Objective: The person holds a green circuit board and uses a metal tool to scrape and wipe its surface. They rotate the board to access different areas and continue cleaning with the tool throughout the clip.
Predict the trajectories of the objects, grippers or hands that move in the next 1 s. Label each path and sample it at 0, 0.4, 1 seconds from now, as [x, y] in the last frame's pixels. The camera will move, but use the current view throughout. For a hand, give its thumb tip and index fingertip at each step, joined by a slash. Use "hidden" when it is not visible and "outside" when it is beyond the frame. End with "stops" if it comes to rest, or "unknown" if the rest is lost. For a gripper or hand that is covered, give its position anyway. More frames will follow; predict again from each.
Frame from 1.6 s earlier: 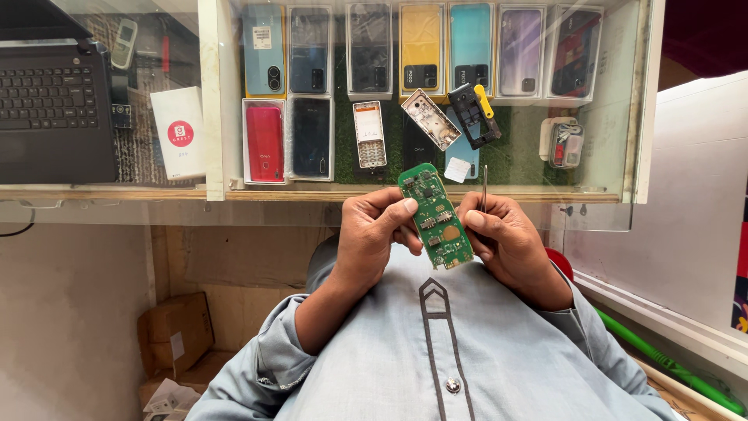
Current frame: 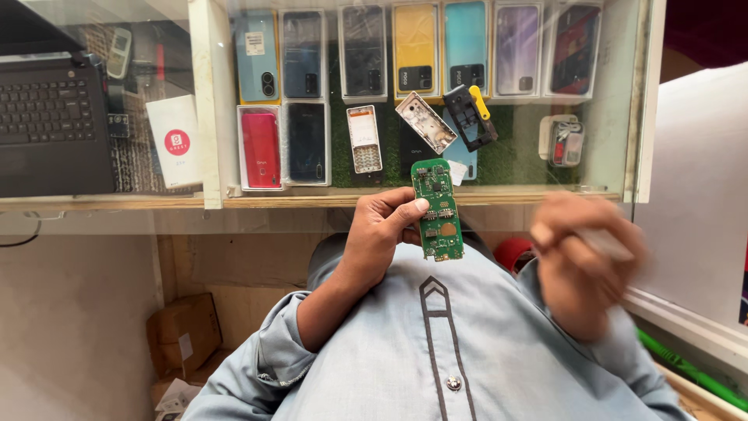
green circuit board: [437, 210] [441, 209] [412, 193]
thin metal tool: [603, 244] [626, 246] [667, 250]
left hand: [423, 204]/[439, 202] [425, 201]/[442, 198] [406, 190]/[416, 189]

